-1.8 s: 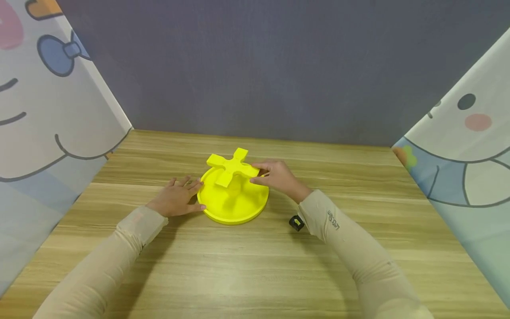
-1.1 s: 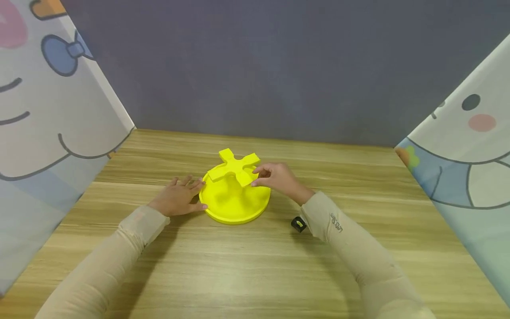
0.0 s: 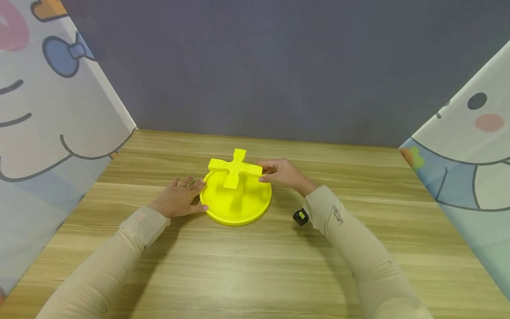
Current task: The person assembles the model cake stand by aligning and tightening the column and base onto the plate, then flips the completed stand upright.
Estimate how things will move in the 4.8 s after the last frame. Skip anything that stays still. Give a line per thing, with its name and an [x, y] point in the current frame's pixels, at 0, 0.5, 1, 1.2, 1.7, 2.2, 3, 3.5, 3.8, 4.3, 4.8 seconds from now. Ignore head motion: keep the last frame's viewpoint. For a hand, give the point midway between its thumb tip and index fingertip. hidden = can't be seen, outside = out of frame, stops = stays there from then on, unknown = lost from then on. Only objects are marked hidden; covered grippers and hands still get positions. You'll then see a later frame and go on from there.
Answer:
right hand: [255, 172] [251, 180] [247, 188] [253, 171] [255, 160] [253, 173] [237, 189] [255, 156] [255, 164] [247, 182] [249, 163]

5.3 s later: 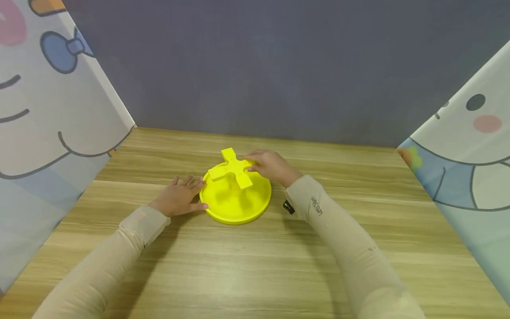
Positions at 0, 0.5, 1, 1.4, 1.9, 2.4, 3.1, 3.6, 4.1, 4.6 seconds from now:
yellow cross-shaped base with column: [235, 167] [236, 166] [235, 166] [235, 166] [235, 166] [235, 166] [235, 167] [234, 158] [237, 132] [242, 131]
yellow round cake stand plate: [235, 193] [235, 193] [235, 193] [235, 193] [235, 193] [235, 192] [236, 193] [236, 186] [240, 172] [243, 174]
left hand: [202, 196] [201, 196] [203, 178] [198, 175] [198, 179] [203, 186] [200, 187] [199, 179] [199, 163] [201, 166]
right hand: [243, 165] [246, 164] [270, 165] [269, 179] [266, 182] [262, 186] [263, 184] [266, 178] [275, 162] [280, 162]

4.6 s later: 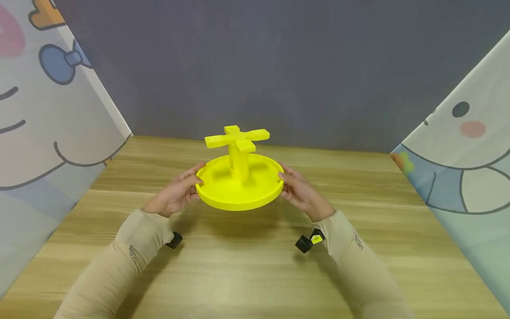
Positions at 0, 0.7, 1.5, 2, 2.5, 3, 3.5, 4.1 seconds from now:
yellow cross-shaped base with column: [238, 138] [244, 148] [243, 137] [262, 131] [254, 157] [247, 182] [240, 205] [240, 207]
yellow round cake stand plate: [240, 181] [241, 190] [237, 178] [245, 168] [244, 174] [243, 177] [243, 171] [241, 173]
left hand: [199, 173] [200, 177] [199, 169] [200, 168] stops
right hand: [276, 168] [279, 192] [276, 183] [283, 179] [283, 173] [282, 171] [280, 169] [277, 171]

